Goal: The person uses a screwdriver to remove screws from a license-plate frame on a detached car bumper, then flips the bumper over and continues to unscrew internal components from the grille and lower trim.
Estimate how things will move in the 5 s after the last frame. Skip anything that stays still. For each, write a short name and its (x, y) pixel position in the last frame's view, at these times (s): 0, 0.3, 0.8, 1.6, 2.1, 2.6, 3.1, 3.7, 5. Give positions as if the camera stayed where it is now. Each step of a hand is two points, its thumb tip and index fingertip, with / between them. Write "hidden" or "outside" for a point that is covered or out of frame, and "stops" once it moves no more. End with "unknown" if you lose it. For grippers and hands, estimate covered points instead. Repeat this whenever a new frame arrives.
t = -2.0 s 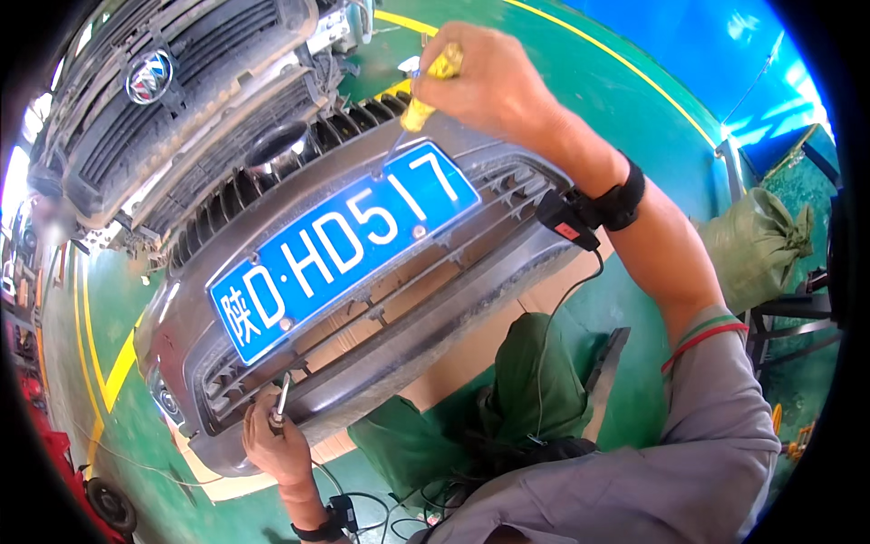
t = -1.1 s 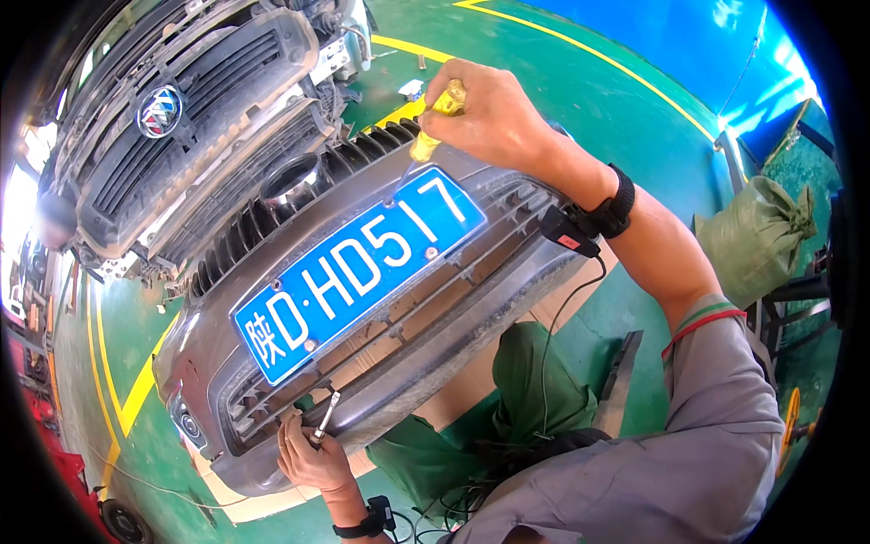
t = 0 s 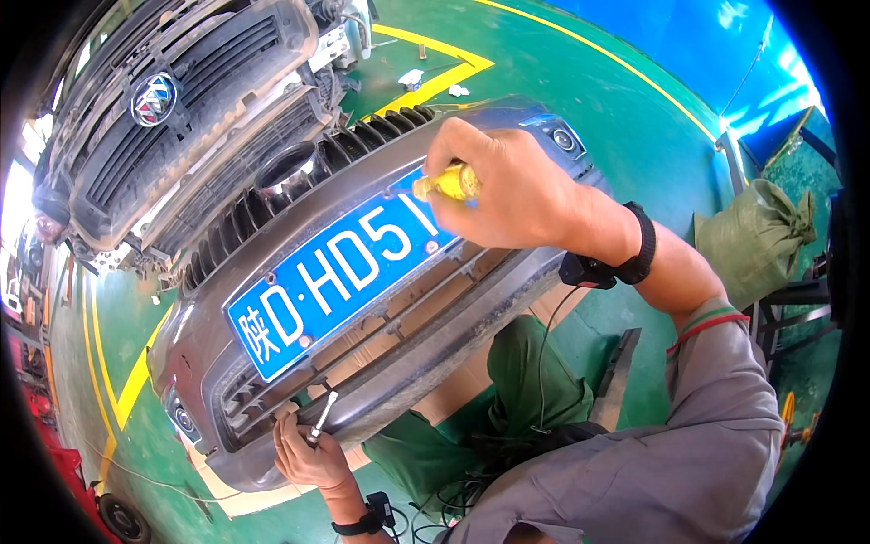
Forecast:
yellow-handled screwdriver: (435, 186) (421, 141) (371, 125) (377, 120) (376, 127) (364, 123) (365, 128) (375, 124) (378, 128)
ratchet wrench with extension bar: (318, 426) (317, 426) (317, 428) (315, 429) (273, 383) (342, 143) (360, 133) (366, 136) (369, 145)
left hand: (296, 432)/(290, 417) (295, 431)/(290, 418) (294, 431)/(289, 418) (295, 433)/(290, 420) (287, 369)/(290, 370) (376, 152)/(388, 153) (382, 159)/(390, 168) (385, 159)/(392, 171) (393, 167)/(397, 170)
right hand: (438, 198)/(445, 166) (417, 123)/(435, 96) (322, 35)/(334, 47) (347, 31)/(347, 59) (348, 40)/(351, 68) (341, 41)/(347, 69) (333, 30)/(339, 58) (337, 44)/(338, 59) (327, 52)/(345, 72)

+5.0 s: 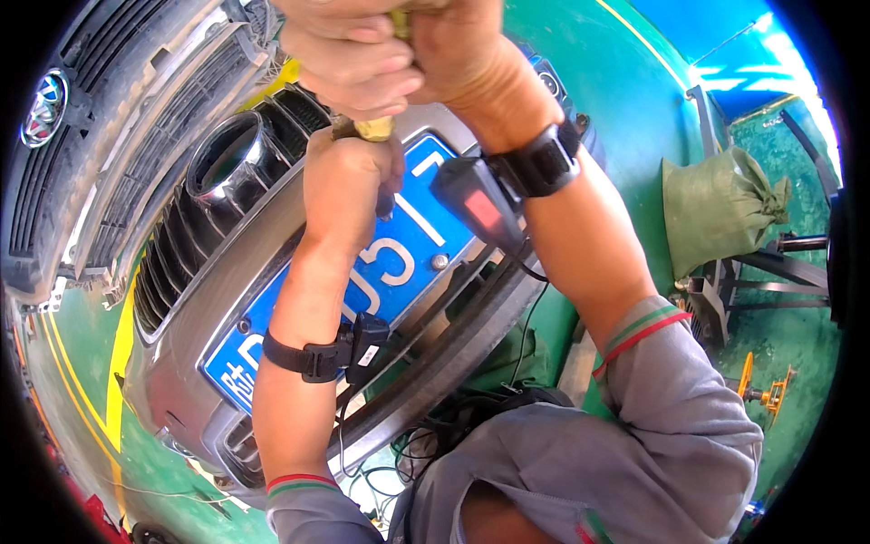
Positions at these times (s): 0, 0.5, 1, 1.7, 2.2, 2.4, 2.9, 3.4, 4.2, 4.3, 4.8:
yellow-handled screwdriver: (375, 122) (373, 100) (384, 84) (388, 73) (364, 103) (354, 64) (349, 73) (373, 70) (348, 70) (353, 71) (366, 73)
ratchet wrench with extension bar: (343, 129) (342, 108) (219, 377) (263, 452) stops
left hand: (382, 163)/(387, 167) (376, 144)/(398, 142) (255, 378)/(258, 369) (267, 434)/(276, 431) stops
right hand: outside/(332, 27) outside/(327, 3) outside outside outside outside outside outside outside outside outside

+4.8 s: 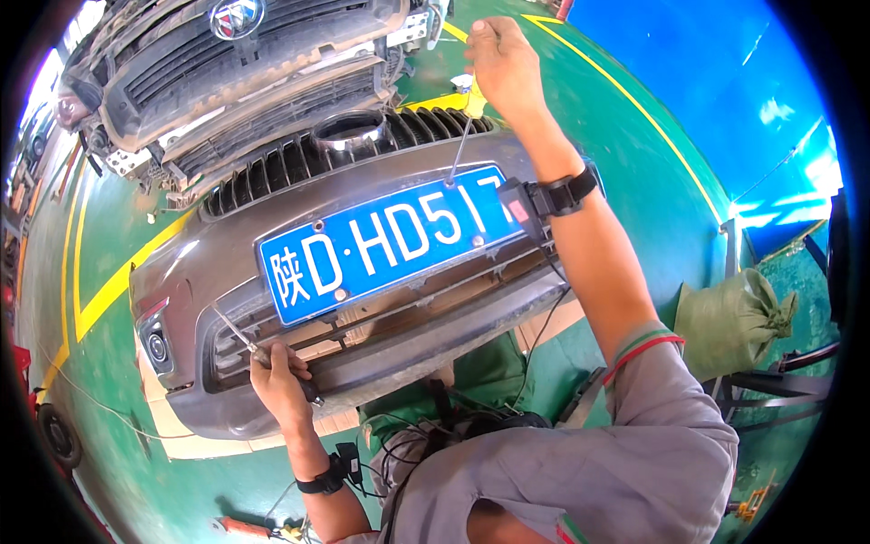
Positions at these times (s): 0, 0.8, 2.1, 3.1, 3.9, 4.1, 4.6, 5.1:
yellow-handled screwdriver: (474, 103) (473, 109) (457, 98) (464, 106) (456, 105) (465, 111) (458, 110) (461, 102)
right hand: (466, 23)/(463, 40) (474, 27)/(493, 62) (461, 23)/(461, 46) (447, 39)/(454, 63) (435, 37)/(448, 45) (453, 26)/(456, 44) (453, 26)/(460, 39) (461, 24)/(458, 39)

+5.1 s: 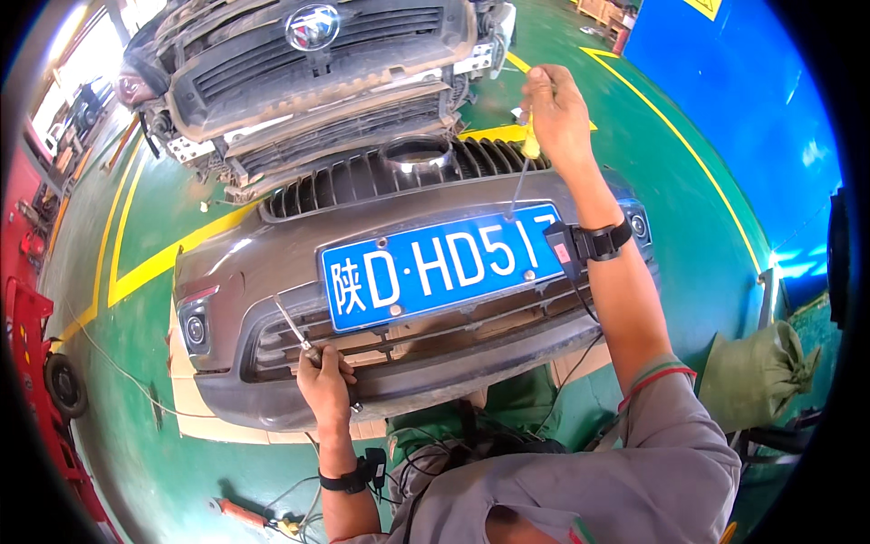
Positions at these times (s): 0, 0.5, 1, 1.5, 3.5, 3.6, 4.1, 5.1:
yellow-handled screwdriver: (531, 141) (535, 144) (539, 134) (529, 141) (530, 144) (533, 145) (549, 149) (543, 149)
right hand: (536, 67)/(532, 80) (534, 75)/(532, 86) (536, 70)/(541, 83) (540, 82)/(541, 93) (520, 89)/(554, 101) (521, 94)/(557, 103) (546, 128)/(553, 117) (538, 127)/(553, 112)

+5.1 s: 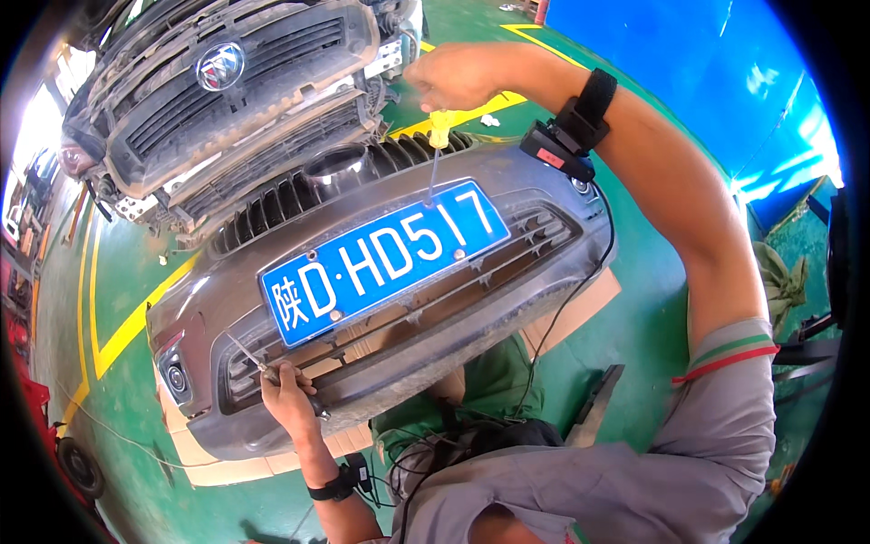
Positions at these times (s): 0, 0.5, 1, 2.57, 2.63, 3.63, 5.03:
right hand: (431, 112)/(444, 94) (456, 120)/(452, 109) (467, 118)/(460, 111) (423, 73)/(429, 83) (432, 65)/(436, 76) (417, 72)/(427, 77) (476, 123)/(456, 114)

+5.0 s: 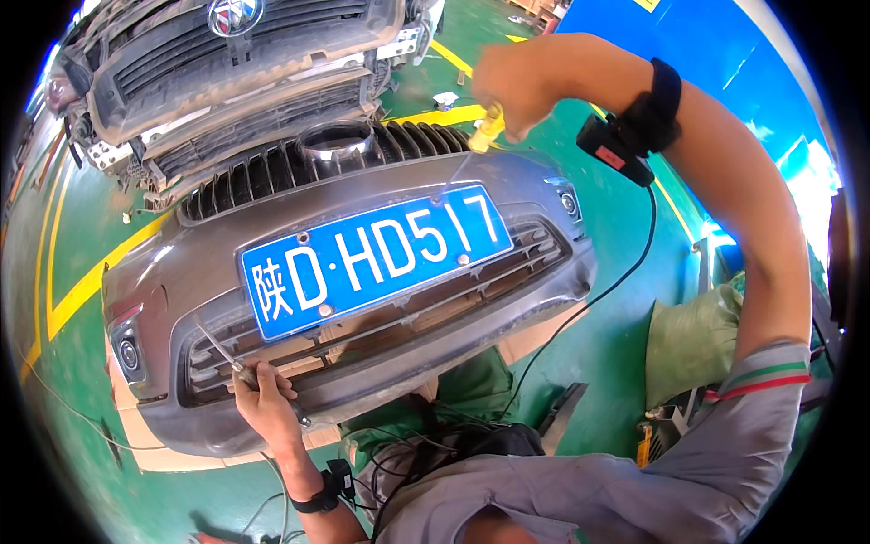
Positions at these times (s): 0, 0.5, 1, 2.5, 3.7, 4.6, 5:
right hand: (515, 126)/(493, 111) (505, 127)/(491, 109) (495, 115)/(503, 100) (493, 101)/(508, 97) (514, 122)/(513, 104) (498, 102)/(509, 89) (487, 120)/(483, 99)

